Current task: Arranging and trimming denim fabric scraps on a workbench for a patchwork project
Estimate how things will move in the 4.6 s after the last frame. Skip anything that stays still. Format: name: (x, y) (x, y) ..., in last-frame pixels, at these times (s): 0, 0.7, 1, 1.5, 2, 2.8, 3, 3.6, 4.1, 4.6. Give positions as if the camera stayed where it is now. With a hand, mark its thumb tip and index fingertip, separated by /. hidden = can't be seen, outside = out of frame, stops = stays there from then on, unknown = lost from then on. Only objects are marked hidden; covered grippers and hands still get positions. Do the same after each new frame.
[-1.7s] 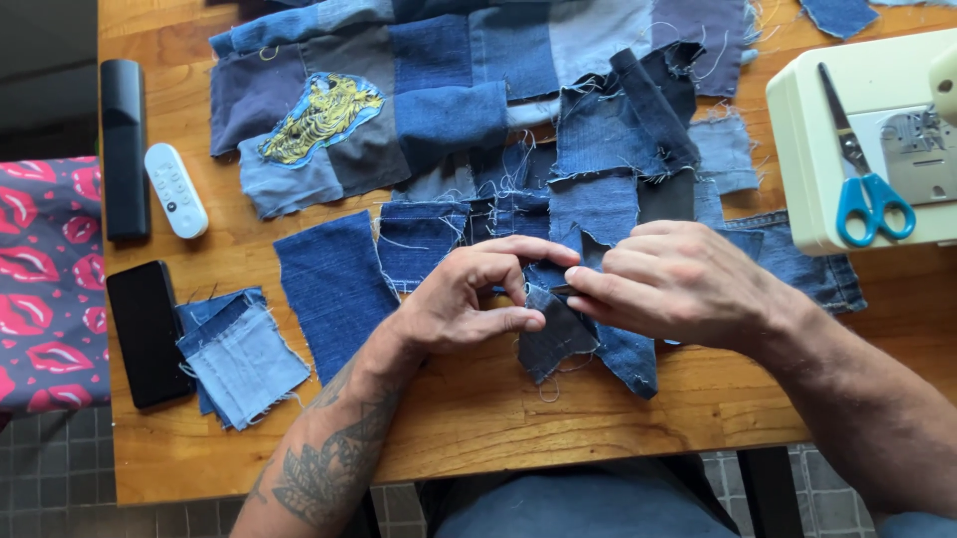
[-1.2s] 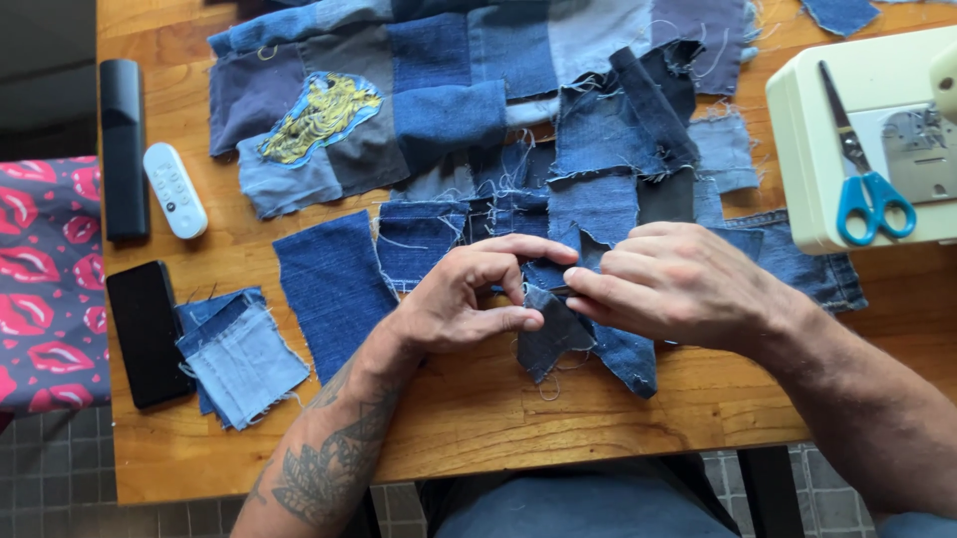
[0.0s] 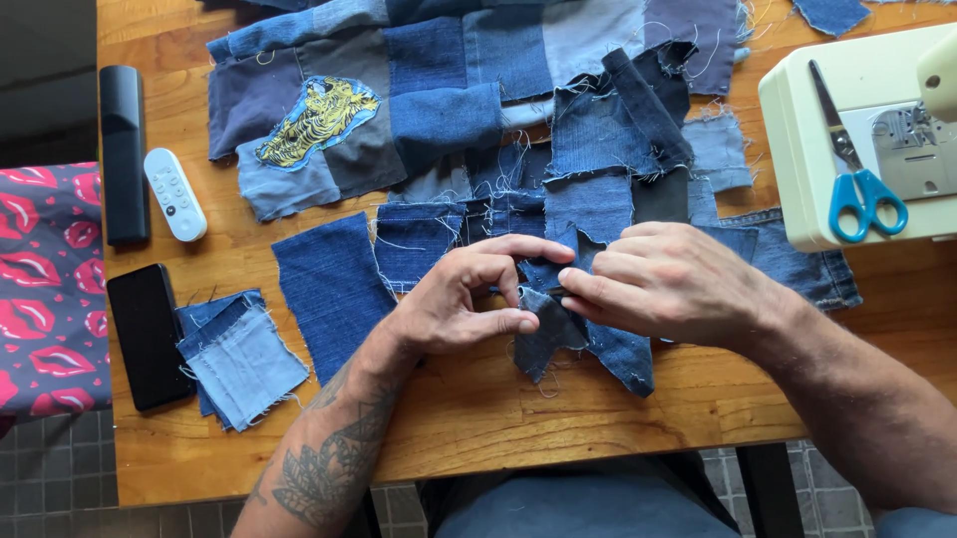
small denim square, dark on one side and light on the other: (547, 332) (546, 330) (546, 331) (546, 327) (545, 306) (517, 284) (510, 269) (534, 298) stops
blue-handled thread snips: (558, 291) (563, 288) (561, 291) (564, 288) (594, 257) (631, 298) (626, 281) (599, 244) (582, 216) (586, 227)
frayed, partly unpicked denim patchwork piece: (571, 217) (573, 215) (572, 216) (574, 214) (577, 210) (563, 207) (561, 207) (565, 199) (568, 186) (552, 192)
left hand: (540, 324)/(515, 314) (531, 323)/(508, 314) (533, 324)/(510, 315) (531, 321)/(508, 312) (522, 304)/(501, 299) (515, 257)/(504, 263) (514, 260)/(506, 204) (518, 278)/(513, 242) (515, 269)/(518, 223) (523, 281)/(522, 228)
right hand: (572, 295)/(570, 282) (579, 292)/(574, 282) (576, 292)/(573, 279) (575, 291)/(573, 278) (574, 271)/(575, 236) (546, 275)/(619, 312) (555, 265)/(621, 299) (554, 243)/(602, 261) (579, 245)/(591, 208) (566, 246)/(581, 221)

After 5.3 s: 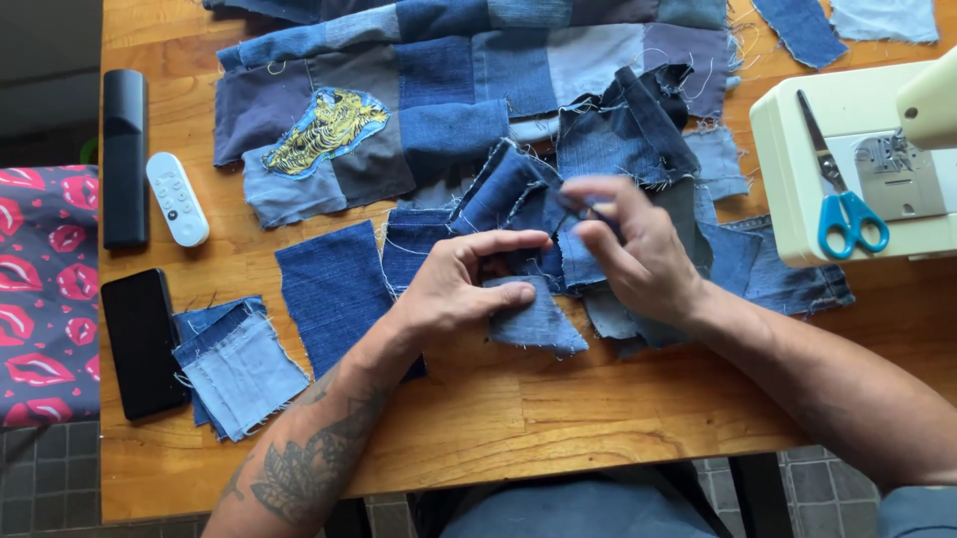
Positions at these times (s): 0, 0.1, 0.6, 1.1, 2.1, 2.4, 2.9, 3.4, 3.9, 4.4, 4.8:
small denim square, dark on one side and light on the other: (535, 320) (529, 316) (518, 327) (521, 332) (516, 332) stops
blue-handled thread snips: (589, 211) (581, 222) (543, 274) (531, 276) (524, 281) (533, 283) stops
left hand: (537, 293)/(543, 234) (529, 289)/(532, 228) (523, 308)/(531, 247) (522, 313)/(534, 250) (520, 315)/(533, 251) (518, 318)/(531, 249) (517, 321)/(534, 248) (517, 322)/(535, 244) (512, 320)/(534, 237) (514, 322)/(538, 232) (515, 324)/(542, 227)
right hand: (576, 218)/(563, 181) (585, 236)/(547, 221) (554, 284)/(539, 256) (548, 285)/(533, 267) (547, 291)/(530, 276) (555, 287)/(538, 273) stops

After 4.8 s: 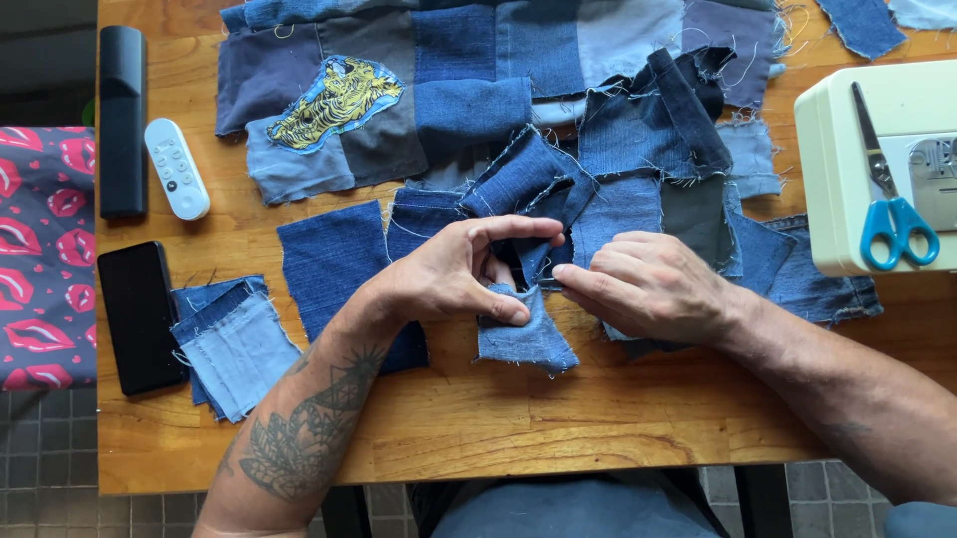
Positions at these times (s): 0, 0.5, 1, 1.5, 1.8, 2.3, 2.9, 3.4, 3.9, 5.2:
small denim square, dark on one side and light on the other: (525, 333) (528, 327) (529, 330) (531, 266) (529, 277) (521, 306) (516, 307) (510, 302) (505, 308) (489, 311)
blue-handled thread snips: (550, 284) (561, 276) (552, 279) (584, 278) (570, 322) (562, 252) (550, 263) (552, 260) (548, 270) (553, 274)
left hand: (529, 322)/(562, 220) (525, 321)/(558, 206) (529, 324)/(564, 214) (523, 268)/(532, 211) (534, 264)/(539, 206) (531, 292)/(543, 228) (530, 293)/(543, 231) (527, 295)/(539, 226) (531, 296)/(547, 228) (515, 303)/(540, 223)
right hand: (574, 287)/(558, 272) (578, 284)/(564, 263) (572, 285)/(557, 265) (569, 283)/(572, 280) (568, 319)/(553, 308) (578, 264)/(560, 226) (565, 273)/(549, 250) (570, 269)/(555, 247) (568, 277)/(551, 258) (577, 281)/(560, 261)

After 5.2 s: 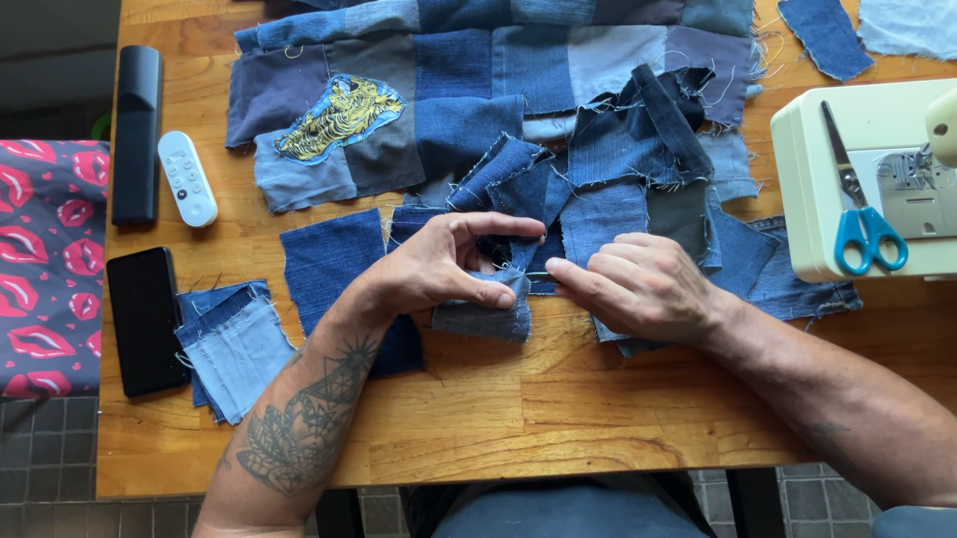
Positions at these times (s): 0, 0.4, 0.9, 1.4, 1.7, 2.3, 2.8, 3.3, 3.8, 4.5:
small denim square, dark on one side and light on the other: (484, 314) (485, 315) (483, 315) (483, 317) (480, 315) (477, 316) (477, 316) (482, 315) (544, 271) (550, 388)
blue-handled thread snips: (544, 276) (540, 276) (539, 273) (540, 275) (546, 274) (542, 274) (548, 274) (546, 269) (633, 280) (598, 377)
left hand: (509, 306)/(534, 230) (507, 307)/(533, 231) (505, 308)/(531, 233) (504, 309)/(527, 231) (502, 307)/(527, 230) (499, 306)/(527, 228) (504, 309)/(534, 212) (503, 309)/(532, 201) (545, 271)/(490, 145) (509, 411)/(527, 379)
right hand: (567, 283)/(551, 264) (560, 283)/(544, 263) (563, 284)/(544, 263) (563, 282)/(544, 261) (567, 282)/(551, 260) (567, 282)/(546, 262) (570, 281)/(551, 259) (571, 280)/(551, 260) (570, 258)/(623, 277) (561, 373)/(596, 370)

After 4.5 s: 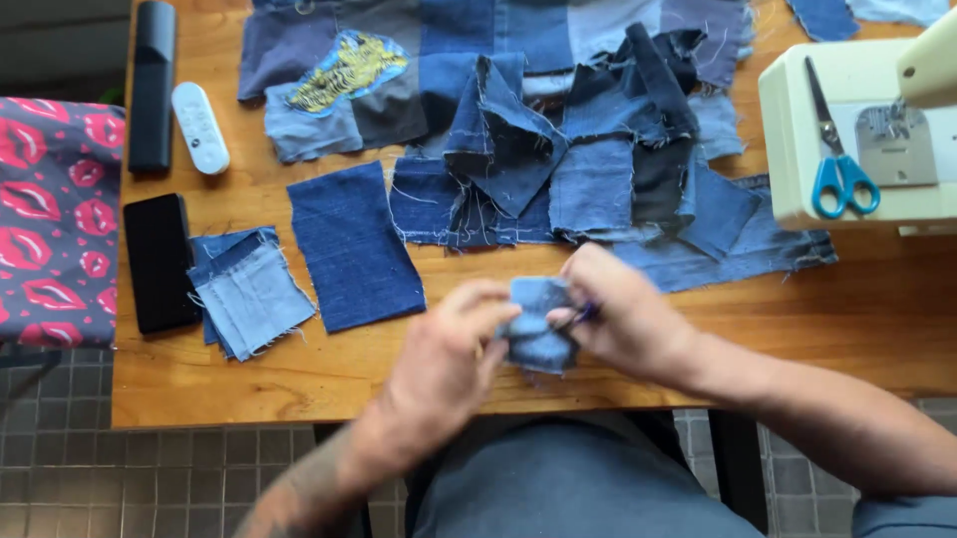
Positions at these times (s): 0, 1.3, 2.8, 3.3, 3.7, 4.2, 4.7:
small denim square, dark on one side and light on the other: (540, 323) (528, 343) (510, 336) (511, 337) (511, 331) (528, 275) (535, 255)
blue-handled thread snips: (585, 312) (600, 399) (594, 270) (556, 322) (570, 323) (621, 255) (605, 251)
left hand: (501, 344)/(519, 313) (487, 330)/(486, 356) (550, 430)/(545, 329) (549, 425)/(547, 331) (549, 444)/(520, 321) (533, 244)/(543, 239) (531, 226)/(536, 213)
right hand: (551, 310)/(583, 306) (558, 341)/(597, 380) (553, 233)/(571, 254) (548, 288)/(552, 303) (528, 286)/(559, 299) (561, 201)/(620, 242) (541, 206)/(602, 241)

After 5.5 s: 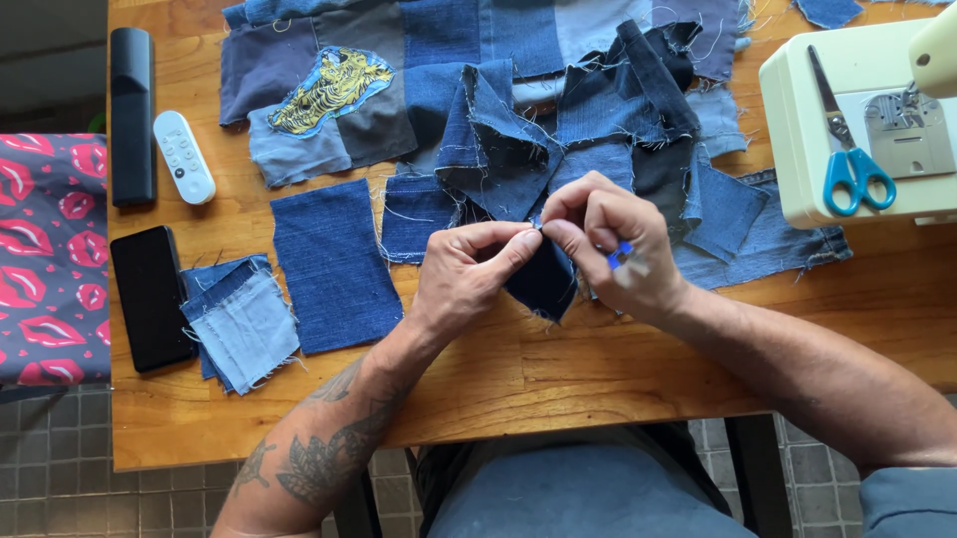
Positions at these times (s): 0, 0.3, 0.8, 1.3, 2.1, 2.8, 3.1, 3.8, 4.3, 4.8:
small denim square, dark on one side and light on the other: (540, 275) (539, 253) (513, 217) (519, 248) (521, 248) (518, 243) (519, 245) (518, 245) (517, 239) (524, 255)
blue-handled thread snips: (621, 257) (669, 232) (655, 246) (605, 279) (596, 283) (593, 295) (598, 277) (592, 281) (609, 271) (590, 295)
left hand: (535, 237)/(540, 226) (524, 222)/(527, 215) (470, 194)/(485, 199) (530, 233)/(512, 210) (530, 233)/(525, 225) (516, 220)/(517, 215) (516, 221)/(520, 217) (518, 220)/(520, 217) (509, 213)/(512, 210) (516, 227)/(523, 221)
right hand: (542, 220)/(607, 254) (582, 180)/(630, 231) (574, 202)/(639, 243) (545, 225)/(610, 261) (548, 220)/(600, 262) (547, 231)/(598, 269) (559, 224)/(600, 257) (546, 218)/(598, 257) (579, 203)/(615, 247) (540, 227)/(595, 267)

